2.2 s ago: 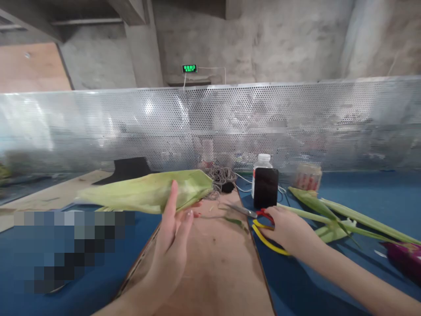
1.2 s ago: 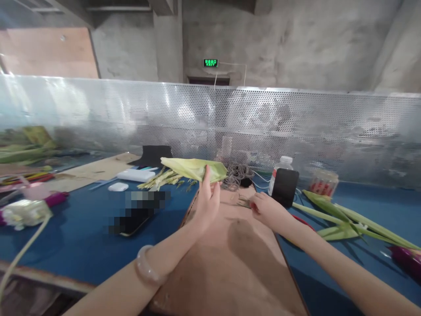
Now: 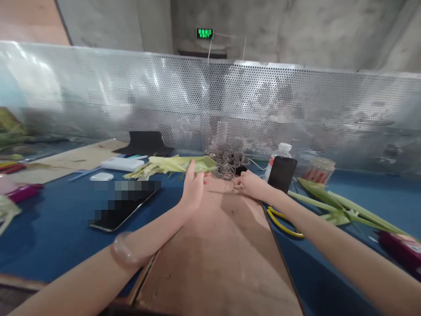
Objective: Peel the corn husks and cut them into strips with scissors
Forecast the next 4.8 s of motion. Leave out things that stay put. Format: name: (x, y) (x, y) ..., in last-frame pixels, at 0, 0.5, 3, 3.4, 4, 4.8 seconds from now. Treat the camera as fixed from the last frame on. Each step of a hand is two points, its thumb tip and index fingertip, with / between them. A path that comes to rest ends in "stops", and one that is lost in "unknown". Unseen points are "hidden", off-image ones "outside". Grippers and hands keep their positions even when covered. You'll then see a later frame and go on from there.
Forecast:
pale green corn husk: (183, 164) (188, 157) (229, 171) (239, 187) (242, 192) (235, 202)
right hand: (239, 187)/(239, 187) (231, 185)/(227, 184) (238, 181)/(233, 172) (254, 187)/(245, 171) (258, 184)/(242, 168) (256, 186)/(245, 165)

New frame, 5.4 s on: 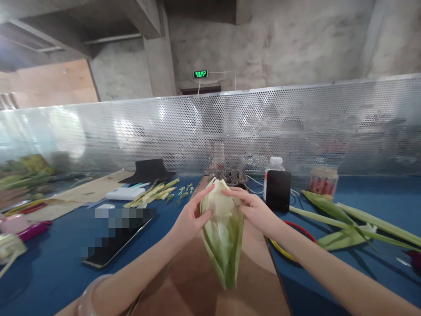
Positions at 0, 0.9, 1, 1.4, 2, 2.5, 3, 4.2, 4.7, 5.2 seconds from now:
pale green corn husk: (223, 230) (217, 229) (217, 229) (219, 226) (219, 228) (228, 212) (224, 214) (226, 200) (225, 196) (224, 194)
left hand: (211, 210)/(213, 186) (211, 209)/(212, 183) (212, 210)/(211, 183) (214, 213)/(213, 186) (213, 210)/(211, 185) (217, 221)/(219, 216) (213, 222)/(217, 214) (219, 219)/(215, 201) (214, 211)/(214, 197) (214, 208)/(212, 193)
right hand: (242, 212)/(222, 192) (239, 211)/(228, 183) (240, 210)/(229, 183) (240, 210)/(231, 184) (239, 206)/(229, 188) (242, 203)/(247, 175) (235, 205)/(236, 188) (235, 215)/(238, 177) (232, 214)/(237, 185) (233, 209)/(240, 181)

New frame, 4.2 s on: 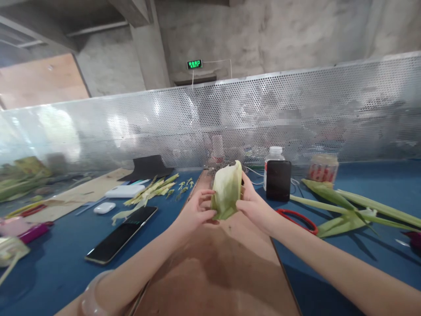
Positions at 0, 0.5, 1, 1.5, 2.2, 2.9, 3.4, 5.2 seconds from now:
pale green corn husk: (226, 191) (225, 188) (224, 186) (224, 198) (212, 192) (197, 183) (193, 174) hidden
red and yellow scissors: (289, 218) (289, 218) (289, 218) (289, 218) (289, 218) (277, 217) (242, 205) (243, 228)
left hand: (220, 211)/(215, 194) (215, 204)/(214, 190) (213, 200)/(211, 186) (214, 207)/(216, 190) (211, 205)/(214, 185) (198, 191)/(201, 176) (182, 186)/(193, 171) unknown
right hand: (236, 206)/(238, 168) (233, 205)/(236, 176) (233, 200)/(239, 172) (234, 200)/(236, 176) (267, 198)/(260, 189) (301, 222)/(290, 214) (239, 201)/(239, 215) (235, 223)/(236, 232)

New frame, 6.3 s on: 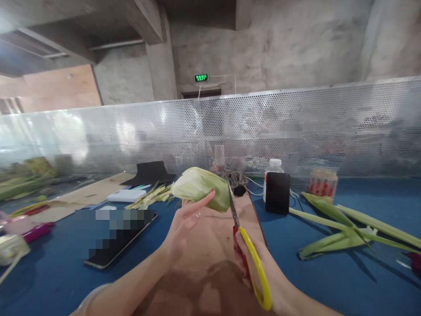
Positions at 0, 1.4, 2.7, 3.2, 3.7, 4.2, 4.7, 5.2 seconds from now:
left hand: (199, 211)/(212, 193) (200, 214)/(217, 202) unknown

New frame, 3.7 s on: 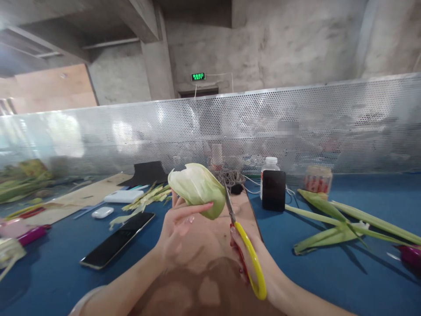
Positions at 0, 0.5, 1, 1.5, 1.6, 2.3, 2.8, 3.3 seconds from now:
left hand: (195, 213)/(210, 205) (196, 213)/(211, 204) (199, 216)/(212, 205) (199, 217)/(212, 206) (199, 217)/(213, 206) (199, 216)/(213, 206) (199, 220)/(213, 210) (199, 221)/(214, 211)

